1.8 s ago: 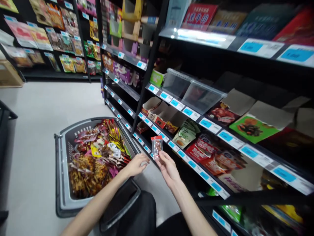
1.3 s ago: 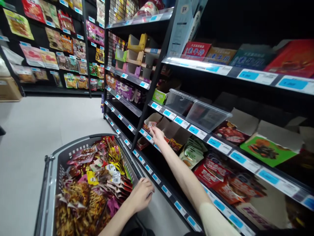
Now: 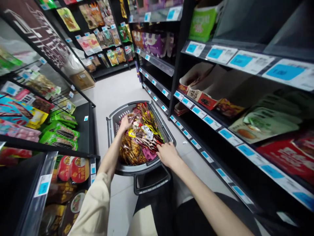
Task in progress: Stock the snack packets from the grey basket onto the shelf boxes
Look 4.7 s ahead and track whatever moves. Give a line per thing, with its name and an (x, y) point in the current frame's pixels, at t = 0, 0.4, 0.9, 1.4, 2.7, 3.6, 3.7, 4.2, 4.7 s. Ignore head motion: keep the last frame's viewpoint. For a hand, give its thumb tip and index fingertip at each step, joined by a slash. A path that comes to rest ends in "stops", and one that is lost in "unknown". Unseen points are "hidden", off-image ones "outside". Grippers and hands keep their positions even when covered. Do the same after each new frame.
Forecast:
small red-topped snack packet: hidden hidden (130, 118) (170, 137) (166, 132) (164, 126) (168, 127) (172, 105) (176, 89)
left hand: (132, 123)/(130, 117) (131, 124)/(130, 120) (136, 118)/(133, 118) (170, 141)/(167, 140) (164, 134)/(168, 136) (165, 134)/(168, 133) (166, 134)/(168, 137) (172, 144)/(170, 149) (173, 146)/(170, 149)
right hand: (157, 152)/(158, 149) (157, 157)/(157, 153) (156, 156)/(156, 150) (173, 132)/(175, 134) (165, 134)/(168, 129) (164, 135)/(169, 131) (165, 134)/(171, 132) (172, 109)/(178, 107) (176, 87)/(179, 87)

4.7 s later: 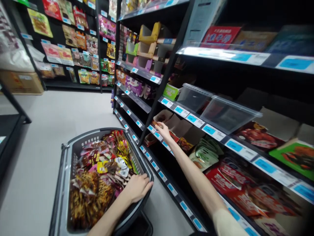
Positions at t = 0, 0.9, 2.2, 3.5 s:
clear snack packet with yellow and white ends: (111, 167) (111, 167) (147, 158) (147, 168)
left hand: (152, 182)/(148, 186) (135, 172)/(136, 170) (155, 165)/(152, 161) (149, 167)/(153, 175)
right hand: (156, 123)/(157, 123) (135, 197)/(134, 175) (157, 165)/(159, 168) (159, 171)/(164, 163)

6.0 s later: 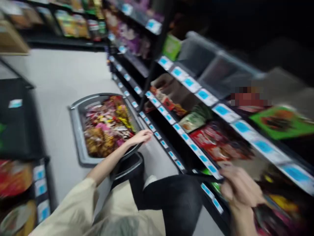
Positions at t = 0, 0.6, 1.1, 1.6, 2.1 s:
left hand: (151, 137)/(151, 135) (129, 130)/(131, 126) (126, 127)/(128, 125) (144, 125)/(138, 125) (151, 133)/(147, 126)
right hand: (203, 164)/(198, 164) (135, 161)/(130, 153) (135, 158)/(131, 152) (148, 128)/(146, 126) (156, 125)/(155, 125)

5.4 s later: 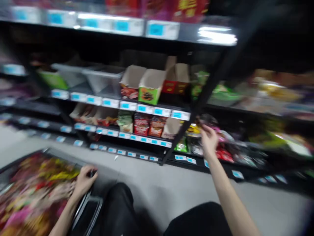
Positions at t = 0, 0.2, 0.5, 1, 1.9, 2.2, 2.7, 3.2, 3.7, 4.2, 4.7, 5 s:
grey shopping basket: (37, 193) (23, 213) (33, 216) (56, 226) (61, 219) stops
yellow snack packet: hidden hidden hidden hidden hidden hidden (113, 166) (145, 177) (146, 175) (137, 169) (142, 174) (143, 170)
left hand: (97, 172)/(97, 171) (95, 172)/(98, 170) (98, 177)/(101, 175) (122, 199)/(123, 197) (98, 182)/(99, 179) (95, 186)/(100, 183) (102, 176)/(103, 176) (137, 185)/(137, 184) (140, 193)/(139, 183) (135, 183)/(132, 179) (135, 181)/(132, 173) (121, 163)/(119, 157)

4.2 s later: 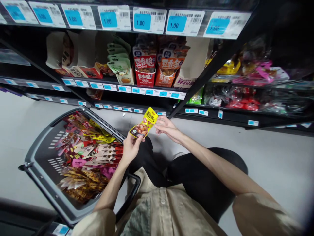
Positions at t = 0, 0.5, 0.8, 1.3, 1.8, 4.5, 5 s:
yellow snack packet: (144, 125) (150, 129) (151, 125) (150, 137) (150, 131) hidden hidden
left hand: (143, 137)/(140, 133) (142, 136)/(139, 129) (125, 120)/(121, 114) (108, 73)/(107, 71) (96, 73)/(103, 68) (85, 55)/(84, 52) (84, 135)/(90, 131)
right hand: (155, 125)/(157, 120) (152, 131)/(153, 129) (152, 126)/(153, 128) (158, 135)/(153, 139) (155, 132)/(149, 132) (170, 122)/(168, 125) (164, 140)/(162, 138)

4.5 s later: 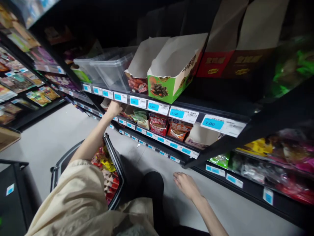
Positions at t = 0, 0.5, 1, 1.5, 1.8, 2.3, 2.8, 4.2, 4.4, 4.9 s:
yellow snack packet: hidden hidden hidden hidden hidden (102, 170) (133, 175) (114, 177) stops
yellow snack packet: hidden hidden hidden hidden hidden (113, 166) (141, 184) (152, 191) (151, 191) (150, 189)
left hand: (121, 106)/(122, 103) (98, 161)/(103, 158) (110, 167)/(118, 163) (111, 167)/(117, 166) (110, 166)/(115, 167) (93, 172)/(92, 175) (130, 204)/(134, 193) (123, 181)/(120, 183) stops
right hand: (176, 177)/(174, 179) (164, 198)/(163, 193) (152, 224)/(152, 212) (147, 214)/(147, 204) (148, 214)/(147, 206) (130, 199)/(135, 180) (137, 184)/(143, 175) (147, 185)/(155, 179) (146, 184)/(153, 179) (147, 180)/(152, 179)

